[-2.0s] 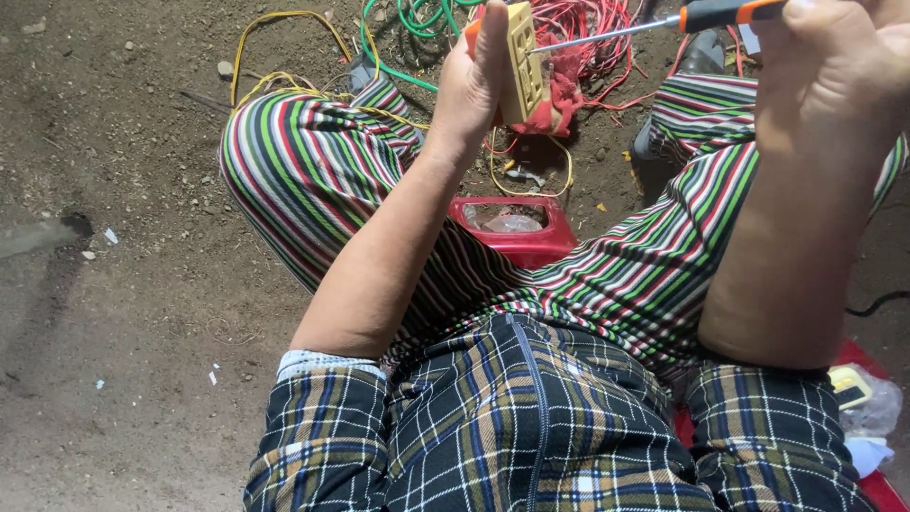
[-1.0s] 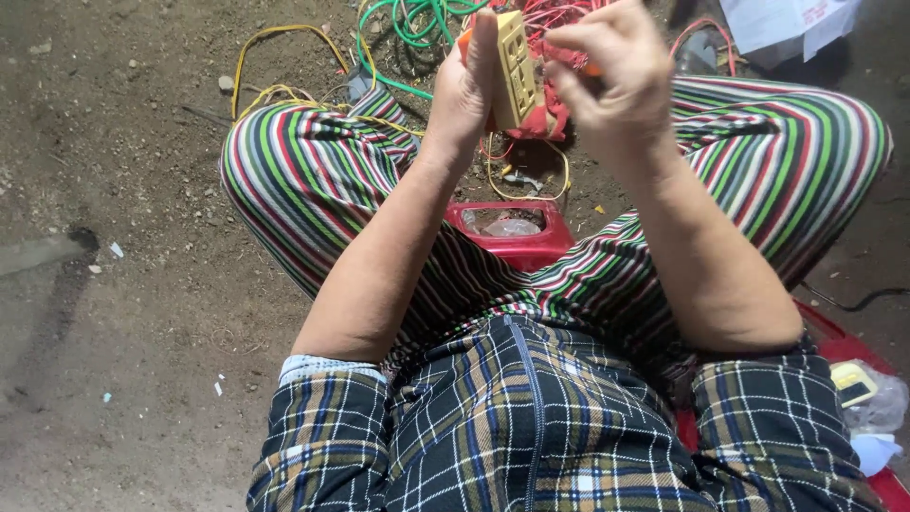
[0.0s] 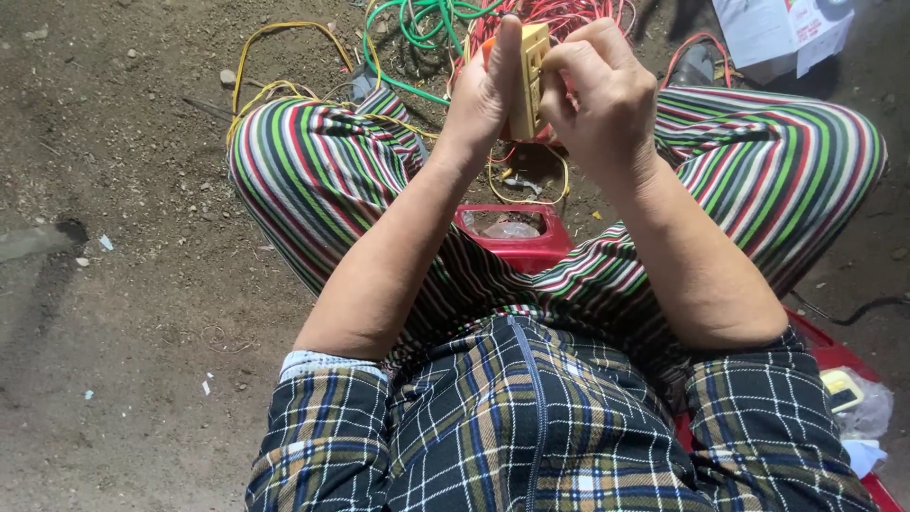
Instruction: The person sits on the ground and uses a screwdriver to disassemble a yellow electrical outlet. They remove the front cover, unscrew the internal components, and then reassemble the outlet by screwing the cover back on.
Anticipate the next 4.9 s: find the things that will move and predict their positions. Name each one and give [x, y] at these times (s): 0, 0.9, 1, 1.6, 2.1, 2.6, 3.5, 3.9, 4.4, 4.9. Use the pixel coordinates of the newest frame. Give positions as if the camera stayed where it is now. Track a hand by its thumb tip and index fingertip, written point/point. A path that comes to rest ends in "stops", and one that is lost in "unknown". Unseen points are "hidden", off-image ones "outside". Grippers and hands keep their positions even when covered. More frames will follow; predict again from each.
orange and black screwdriver: hidden [582, 79] [583, 78] [587, 74] [586, 81] [594, 79] [581, 99] [603, 93] [645, 15] hidden
yellow outlet cover: [530, 81] [526, 77] [528, 78] [534, 79] [534, 78] [537, 76] [538, 68] [553, 56] outside [573, 29]
orange outlet base with metal contacts: [499, 75] [500, 73] [502, 72] [506, 73] [503, 73] hidden hidden [513, 80] [470, 54] [469, 6]
left hand: [505, 37]/[535, 57] [507, 40]/[532, 55] [515, 42]/[534, 50] [515, 39]/[539, 50] [509, 36]/[540, 53] [506, 29]/[537, 66] [498, 34]/[539, 56] [479, 29]/[543, 45] outside/[496, 20] outside
right hand: [551, 68]/[550, 67] [550, 74]/[559, 77] [553, 74]/[561, 77] [568, 83]/[565, 68] [554, 75]/[559, 71] [566, 81]/[563, 52] [519, 112]/outside [553, 93]/[586, 1] [607, 12]/outside [558, 41]/[589, 6]

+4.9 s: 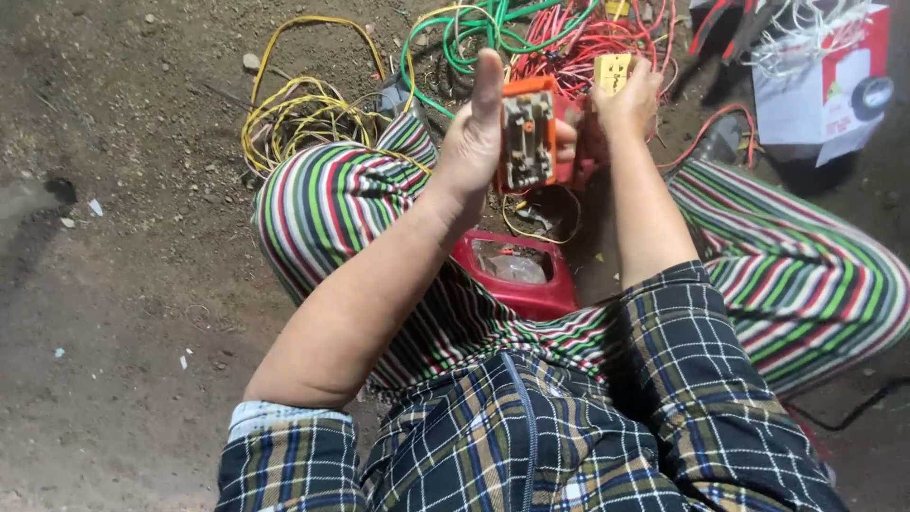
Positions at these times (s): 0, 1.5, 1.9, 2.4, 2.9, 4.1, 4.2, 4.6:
orange and black screwdriver: hidden outside [880, 145] [793, 200] [754, 238] [732, 251] [763, 243] [797, 239]
orange outlet base with metal contacts: [528, 135] [606, 206] [588, 213] [560, 163] [561, 156] [574, 171] [586, 167] [589, 141]
left hand: [478, 69]/[556, 107] [507, 132]/[646, 148] [510, 156]/[630, 151] [497, 103]/[591, 117] [497, 97]/[595, 111] [536, 120]/[601, 122] [551, 114]/[572, 157] [637, 129]/[648, 120]
right hand: [596, 90]/[633, 62] outside outside [861, 211]/outside [741, 265]/[794, 208] [721, 261]/[749, 213] [752, 238]/[755, 207] [753, 250]/[808, 217]

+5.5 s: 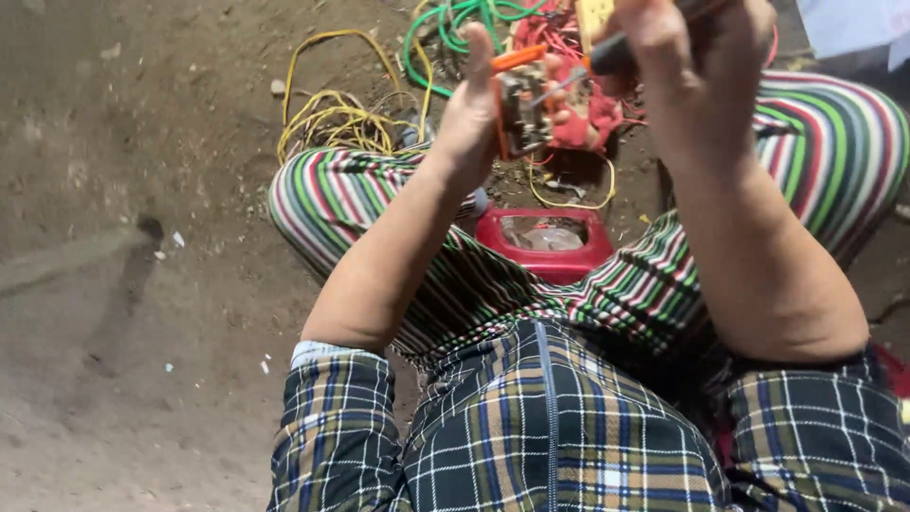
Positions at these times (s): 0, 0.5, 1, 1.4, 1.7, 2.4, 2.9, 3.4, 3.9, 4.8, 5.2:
orange and black screwdriver: [614, 54] [625, 39] [680, 17] [658, 31] [648, 37] [645, 45] [622, 67] [619, 70] [642, 60] [638, 62] [673, 43]
orange outlet base with metal contacts: [522, 104] [509, 91] [504, 86] [504, 82] [503, 83] [504, 83] [500, 81] [502, 82] [501, 79] [498, 82] [482, 78]
left hand: [465, 45]/[554, 66] [444, 30]/[541, 42] [442, 24]/[534, 43] [439, 20]/[526, 42] [438, 23]/[521, 41] [435, 25]/[523, 45] [439, 25]/[520, 40] [442, 27]/[525, 41] [446, 27]/[519, 36] [443, 28]/[520, 36] [423, 19]/[504, 25]
right hand: [646, 9]/[642, 17] outside outside outside [688, 7]/outside [685, 18]/outside [636, 56]/outside [632, 57]/[657, 4] [672, 36]/outside [673, 31]/outside [757, 1]/outside

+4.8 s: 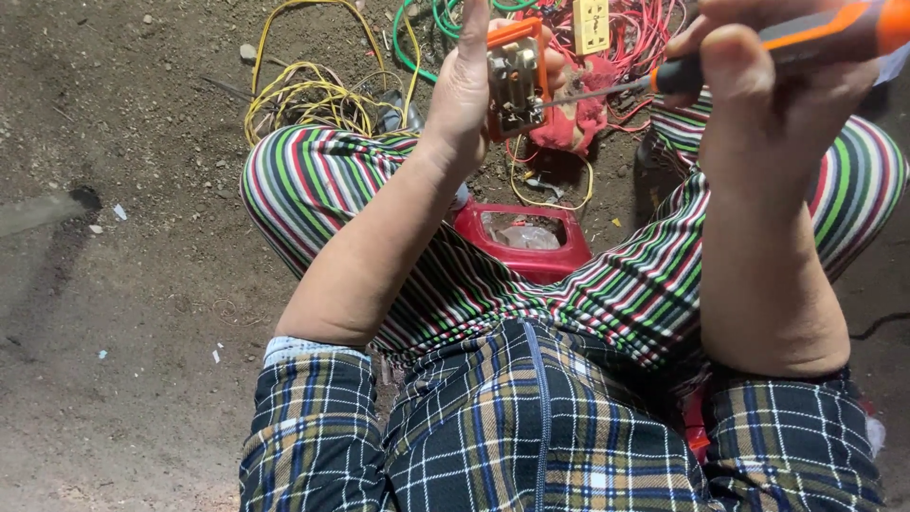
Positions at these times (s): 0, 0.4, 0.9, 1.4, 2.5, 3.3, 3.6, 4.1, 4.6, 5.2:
orange and black screwdriver: [682, 74] [717, 58] [705, 67] [675, 89] [677, 68] [640, 84] [649, 74] [627, 89] [611, 101] [640, 73]
orange outlet base with metal contacts: [516, 78] [501, 72] [503, 76] [501, 81] [505, 90] [503, 98] [498, 82] [499, 75] stops
left hand: [469, 13]/[540, 31] [447, 1]/[526, 17] [459, 6]/[530, 25] [463, 10]/[525, 36] [470, 16]/[528, 49] [471, 22]/[522, 53] [462, 20]/[514, 28] [463, 18]/[492, 1] [474, 23]/[515, 7] [460, 19]/[511, 30]
right hand: [728, 46]/[737, 7] [815, 24]/outside [788, 31]/[792, 6] [703, 103]/outside [711, 74]/outside [627, 98]/[634, 59] [655, 94]/[646, 62] [615, 106]/[654, 45] [587, 113]/[630, 59] [645, 89]/[644, 48]

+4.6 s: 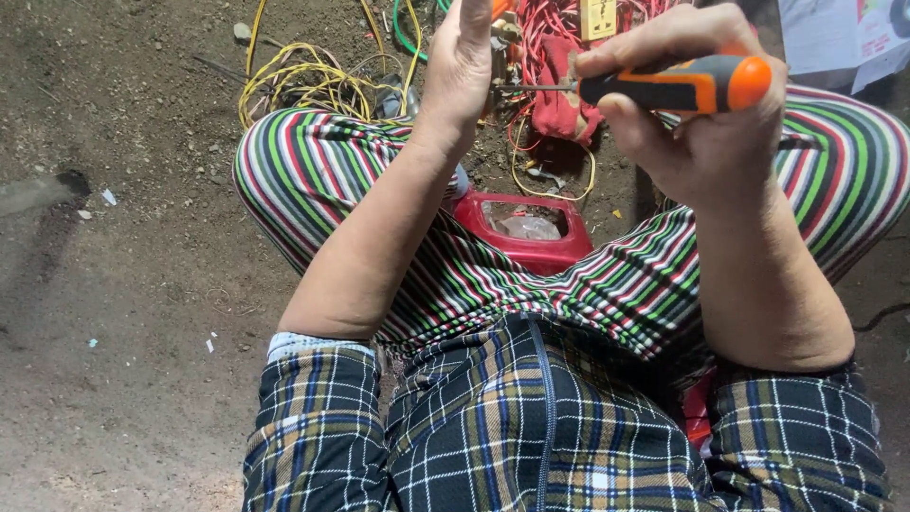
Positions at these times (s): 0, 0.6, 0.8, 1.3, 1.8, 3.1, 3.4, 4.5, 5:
orange and black screwdriver: [617, 88] [648, 58] [646, 55] [648, 53] [639, 61] [651, 53] [687, 47] hidden hidden
orange outlet base with metal contacts: [499, 57] [499, 56] [495, 53] [497, 54] [491, 53] [493, 54] [495, 55] outside outside
coiled yellow wire: [304, 81] [304, 81] [304, 81] [304, 81] [304, 81] [304, 81] [304, 81] [312, 84] [322, 93]
left hand: [472, 6]/outside [458, 2]/[511, 15] outside/[501, 15] outside/[495, 8] outside/[495, 8] outside outside/[506, 6] [506, 109]/[480, 72] outside/[275, 1]
right hand: [592, 102]/[638, 43] [654, 75]/[652, 31] [663, 76]/[652, 36] [659, 67]/[657, 40] [645, 68]/[648, 37] [676, 53]/[683, 25] [708, 46]/[734, 9] outside outside

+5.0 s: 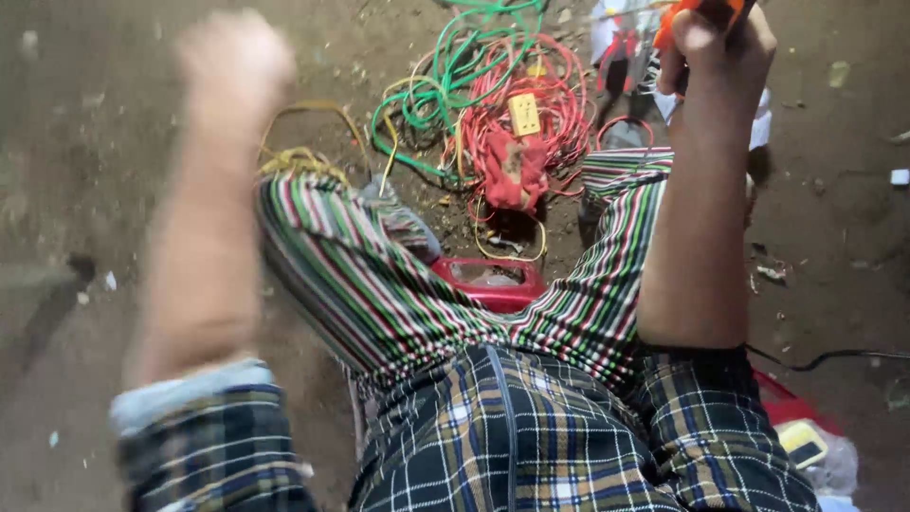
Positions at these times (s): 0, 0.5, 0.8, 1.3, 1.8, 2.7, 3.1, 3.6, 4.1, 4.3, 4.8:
orange and black screwdriver: hidden [711, 69] [627, 76] [545, 130] [648, 116] [573, 119] [565, 120] [523, 177] [558, 135] [548, 143] [492, 182]
orange outlet base with metal contacts: [697, 17] [705, 21] [596, 62] [508, 142] [484, 122] [478, 123] [475, 120] [471, 122] [469, 116] stops
coiled yellow wire: [301, 159] [298, 145] [296, 135] stops
right hand: [696, 25]/[697, 16] [734, 29]/[723, 9] [603, 120]/[598, 80] [535, 183]/[510, 103] [682, 102]/[667, 70] [571, 118]/[572, 99] [555, 128]/[562, 105] [496, 171]/[502, 161] [547, 140]/[554, 118] [524, 151]/[533, 125] [462, 195]/[473, 183]

